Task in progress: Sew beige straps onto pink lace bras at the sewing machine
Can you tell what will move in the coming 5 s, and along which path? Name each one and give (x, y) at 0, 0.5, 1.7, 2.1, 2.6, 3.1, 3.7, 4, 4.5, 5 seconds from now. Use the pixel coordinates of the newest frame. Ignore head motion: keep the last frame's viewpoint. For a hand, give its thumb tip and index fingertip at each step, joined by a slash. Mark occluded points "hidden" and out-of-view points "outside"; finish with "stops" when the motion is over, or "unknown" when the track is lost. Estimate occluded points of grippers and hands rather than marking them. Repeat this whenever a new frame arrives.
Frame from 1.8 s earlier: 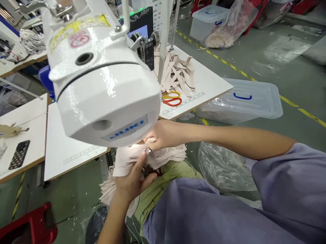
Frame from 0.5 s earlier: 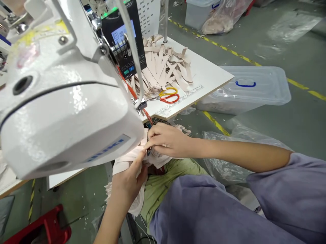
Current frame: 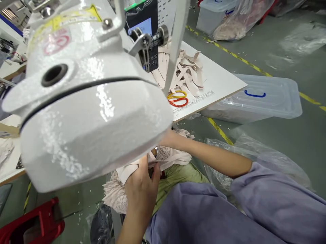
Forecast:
red and yellow scissors: (177, 99) (177, 99) (177, 99) (177, 99) (177, 99) (177, 99) (177, 99) (177, 99) (186, 113) (175, 173)
pink lace bra: (155, 158) (159, 155) (163, 160) (173, 171) (166, 172) (165, 170) (165, 170) (166, 164) (159, 168) (156, 174)
left hand: (154, 163)/(143, 148) (155, 162)/(143, 146) (173, 182)/(152, 163) (168, 183)/(168, 185) (161, 175)/(163, 180) (160, 173)/(164, 177) (159, 172)/(162, 179) (157, 165)/(156, 176) (146, 170)/(148, 176) (147, 170)/(151, 176)

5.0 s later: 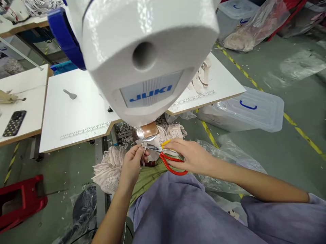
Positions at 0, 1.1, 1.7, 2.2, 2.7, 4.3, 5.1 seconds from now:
red and yellow scissors: (167, 155) (165, 157) (186, 83) stops
pink lace bra: (152, 150) (148, 151) (155, 147) (168, 148) (161, 149) (155, 135) (160, 132)
left hand: (144, 146)/(146, 152) (138, 148)/(140, 155) (155, 150)/(155, 158) unknown
right hand: (169, 158)/(164, 149) (165, 160)/(159, 153) (161, 155)/(153, 148) (170, 128)/(169, 134) (160, 132)/(159, 132) (147, 108)/(145, 108) (162, 113)/(160, 114)

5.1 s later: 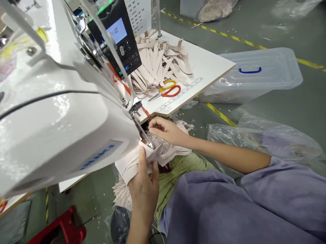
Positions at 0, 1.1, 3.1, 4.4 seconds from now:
pink lace bra: (155, 149) (163, 156) (155, 198) (183, 164)
left hand: (152, 164)/(141, 148) (190, 180)/(163, 159) (152, 208)/(156, 220) (165, 154)/(170, 152)
right hand: (150, 130)/(150, 130) (164, 152)/(162, 152) (164, 220)/(163, 209) (166, 116)/(167, 116)

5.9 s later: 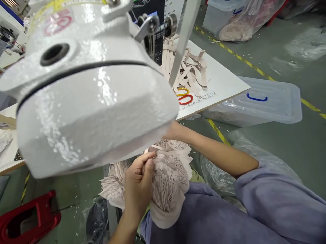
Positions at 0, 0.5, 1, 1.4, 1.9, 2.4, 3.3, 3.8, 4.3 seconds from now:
pink lace bra: (167, 184) (163, 175) (164, 173) (166, 170) (163, 166) (163, 164) (158, 166) (158, 164) (156, 164)
beige strap: (154, 148) (153, 145) (153, 142) (152, 139) (150, 138) (151, 138) hidden hidden hidden
left hand: (150, 159)/(154, 153) (149, 153)/(152, 146) (149, 152)/(151, 145) (148, 157)/(151, 149) (144, 159)/(147, 151) (147, 158)/(150, 149) (142, 154)/(144, 145) (141, 155)/(142, 149) (134, 157)/(135, 151)
right hand: (146, 129)/(148, 132) (145, 128)/(149, 129) (146, 128)/(153, 128) (146, 128)/(149, 127) (142, 127)/(143, 126) (145, 127)/(145, 126) (145, 126)/(145, 126) (144, 127)/(144, 125) (143, 127)/(143, 126)

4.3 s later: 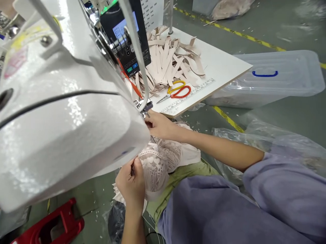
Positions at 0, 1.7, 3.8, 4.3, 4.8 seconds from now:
pink lace bra: (158, 165) (180, 180) hidden (182, 174) (176, 179)
beige strap: hidden (220, 125) hidden (178, 179) (173, 163)
left hand: (135, 161)/(137, 155) (159, 192)/(164, 196) unknown
right hand: (141, 130)/(140, 128) (241, 83)/(253, 89) unknown

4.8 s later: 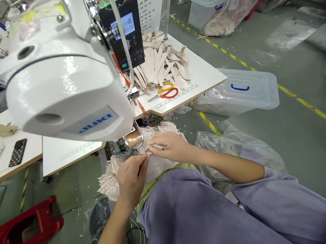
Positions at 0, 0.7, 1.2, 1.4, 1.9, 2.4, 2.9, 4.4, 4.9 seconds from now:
pink lace bra: (155, 161) (153, 162) (149, 153) (149, 151) (145, 150) (150, 145) (151, 142) (133, 185) (138, 172)
beige strap: (154, 148) (153, 153) (138, 137) (137, 136) (137, 136) hidden hidden (123, 160) (132, 158)
left hand: (144, 159)/(147, 157) (144, 156)/(147, 158) (127, 152)/(133, 143) (128, 152)/(133, 141) (125, 148)/(133, 141) (131, 146)/(132, 137) (130, 148)/(131, 138) (118, 168)/(126, 169) (127, 164)/(130, 167)
right hand: (151, 148)/(150, 151) (150, 156)/(146, 157) (136, 137)/(141, 141) (136, 137)/(139, 141) (142, 140)/(137, 131) (140, 129)/(131, 128) (138, 128)/(127, 126) (133, 187)/(128, 175) (127, 164)/(128, 163)

